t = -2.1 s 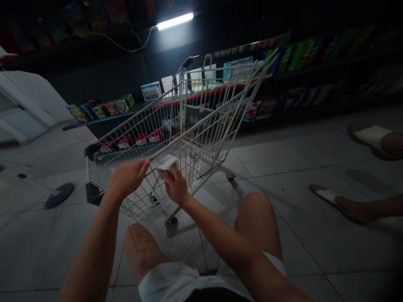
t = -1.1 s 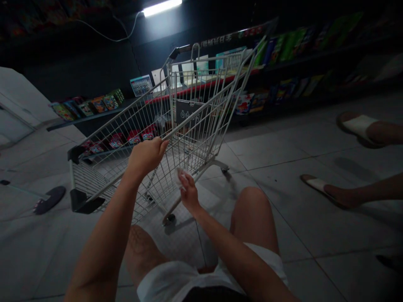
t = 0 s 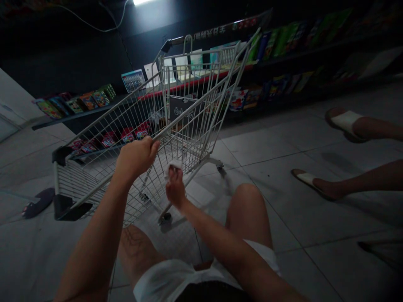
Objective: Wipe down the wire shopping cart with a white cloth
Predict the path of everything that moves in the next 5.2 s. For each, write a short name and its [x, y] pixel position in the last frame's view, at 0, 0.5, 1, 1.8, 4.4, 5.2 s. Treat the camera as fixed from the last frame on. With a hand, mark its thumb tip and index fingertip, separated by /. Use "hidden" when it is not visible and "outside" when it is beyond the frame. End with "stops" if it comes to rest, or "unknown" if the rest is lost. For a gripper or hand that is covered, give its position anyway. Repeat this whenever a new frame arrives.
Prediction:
wire shopping cart: [161, 133] [160, 135] [154, 138] [145, 144] [152, 138] [149, 142]
white cloth: [173, 169] [181, 132] [201, 117] [218, 81] hidden [159, 187]
left hand: [159, 143]/[150, 149] [154, 147]/[145, 154] [146, 153]/[138, 161] [139, 159]/[134, 165] [145, 168]/[139, 162] [140, 156]/[136, 165]
right hand: [170, 183]/[170, 167] [177, 150]/[176, 130] [194, 133]/[200, 109] [221, 97]/[213, 84] unknown

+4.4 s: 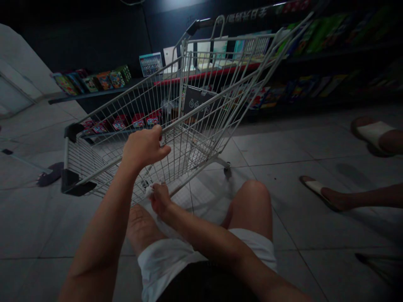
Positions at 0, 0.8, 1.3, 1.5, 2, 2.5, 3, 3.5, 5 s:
wire shopping cart: [176, 117] [175, 120] [170, 122] [166, 119] [160, 119] [156, 119] [151, 122] stops
white cloth: hidden [171, 170] [194, 127] [180, 159] [197, 115] [198, 137] [194, 144] [222, 96] [195, 173]
left hand: [166, 146]/[159, 140] [167, 131]/[158, 142] [145, 133]/[139, 145] [158, 123]/[150, 133] [177, 110]/[164, 122] [172, 113]/[158, 125] [164, 116]/[151, 128] [178, 103]/[162, 116] [203, 106]/[186, 109]

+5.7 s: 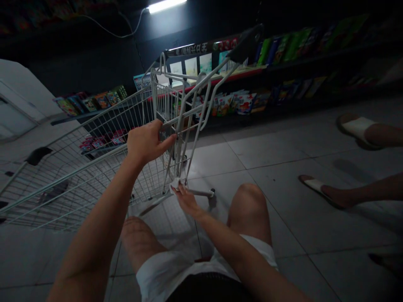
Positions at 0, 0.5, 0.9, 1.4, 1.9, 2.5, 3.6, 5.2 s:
white cloth: [176, 185] [177, 187] [178, 189] [179, 191] [178, 176] [178, 150] [202, 110] [142, 95]
left hand: [175, 135]/[161, 136] [176, 136]/[161, 134] [176, 136]/[161, 134] [176, 137]/[162, 134] [175, 132]/[161, 132] [176, 127]/[160, 133] [186, 110]/[176, 121] [101, 138]/[93, 141]

